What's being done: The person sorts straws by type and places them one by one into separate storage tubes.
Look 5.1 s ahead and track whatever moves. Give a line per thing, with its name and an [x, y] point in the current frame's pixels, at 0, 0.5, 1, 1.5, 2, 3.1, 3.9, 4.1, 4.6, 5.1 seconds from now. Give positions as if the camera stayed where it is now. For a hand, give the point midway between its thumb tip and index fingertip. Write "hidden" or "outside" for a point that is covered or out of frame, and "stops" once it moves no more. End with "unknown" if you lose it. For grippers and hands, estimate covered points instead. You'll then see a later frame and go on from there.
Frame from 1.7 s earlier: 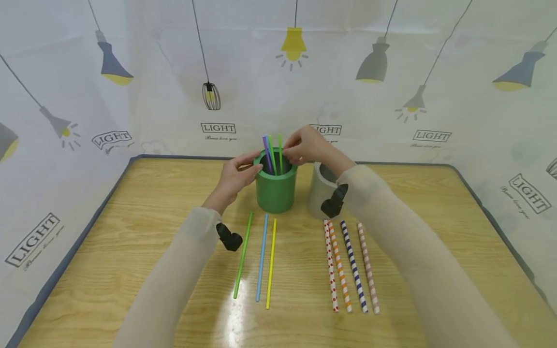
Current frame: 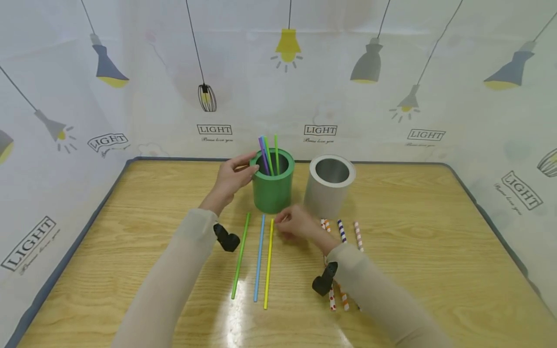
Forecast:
yellow plastic straw: [269, 263] [269, 263] [269, 263] [276, 264] [287, 262] [286, 241] [288, 179] [286, 161] [281, 125] [283, 138]
right hand: [277, 225] [272, 229] [272, 230] [273, 230] [275, 231] [275, 209] [283, 151] [281, 135] [281, 98] [285, 114]

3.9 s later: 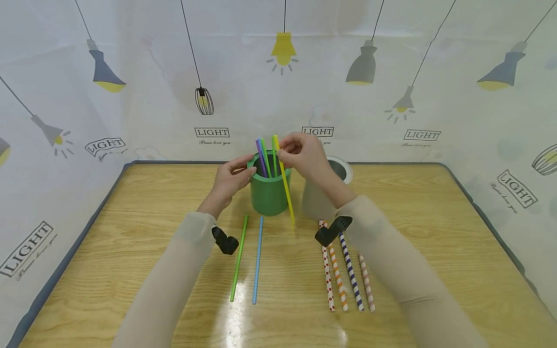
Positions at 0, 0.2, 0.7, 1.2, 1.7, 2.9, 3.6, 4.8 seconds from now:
yellow plastic straw: [285, 181] [283, 163] [278, 127] [280, 140] [279, 156] [272, 157] stops
right hand: [279, 153] [277, 137] [277, 100] [281, 116] [278, 143] [281, 156] [279, 193] [265, 226]

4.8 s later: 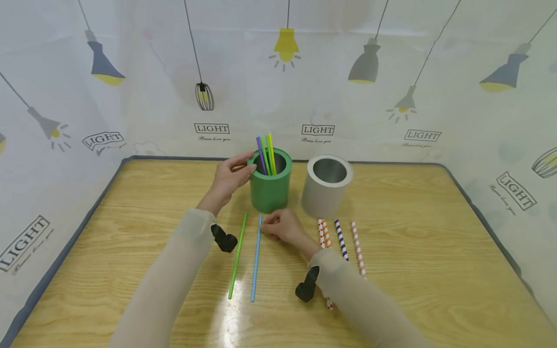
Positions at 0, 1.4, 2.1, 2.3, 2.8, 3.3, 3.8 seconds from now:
light blue plastic straw: [257, 258] [277, 255] [280, 247] [281, 240] [284, 211] [287, 156] [282, 118]
right hand: [264, 224] [265, 227] [272, 217] [272, 209] [277, 179] [283, 128] [283, 93]

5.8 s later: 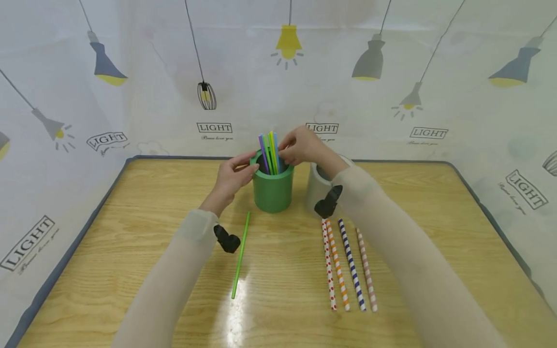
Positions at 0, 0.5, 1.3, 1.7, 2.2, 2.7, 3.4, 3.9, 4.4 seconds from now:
green plastic straw: [241, 255] [241, 255] [241, 255] [241, 255] [241, 255] [242, 255] [259, 253] [268, 250] [277, 238]
right hand: [280, 155] [279, 183] [255, 223] [250, 223] [248, 223] [248, 226] [252, 226] [257, 222] [268, 207]

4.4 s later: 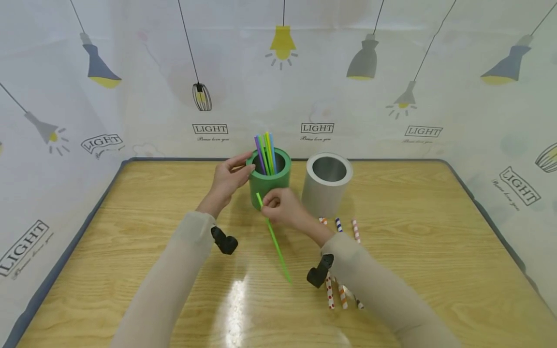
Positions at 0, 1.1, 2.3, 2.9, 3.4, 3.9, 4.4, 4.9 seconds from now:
green plastic straw: [274, 238] [284, 139] [284, 146] [277, 155] [270, 155] stops
left hand: [255, 160] [254, 160] [254, 160] [255, 159] [255, 159] [246, 151] [281, 144] [320, 162]
right hand: [265, 207] [285, 113] [285, 131] [279, 150] [279, 146] [301, 150] [332, 162] [354, 174]

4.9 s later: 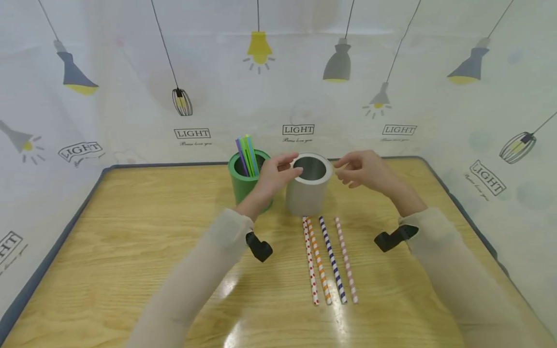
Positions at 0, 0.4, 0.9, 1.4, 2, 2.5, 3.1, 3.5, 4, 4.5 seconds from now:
pink and white striped straw: [346, 260] [346, 260] [346, 260] [346, 260] [346, 258] [355, 257] [352, 229] [353, 200] [335, 152] [314, 126]
right hand: [333, 172] [338, 187] [339, 203] [339, 220] [333, 222] [335, 222] [338, 191] [340, 163] [329, 119] [314, 93]

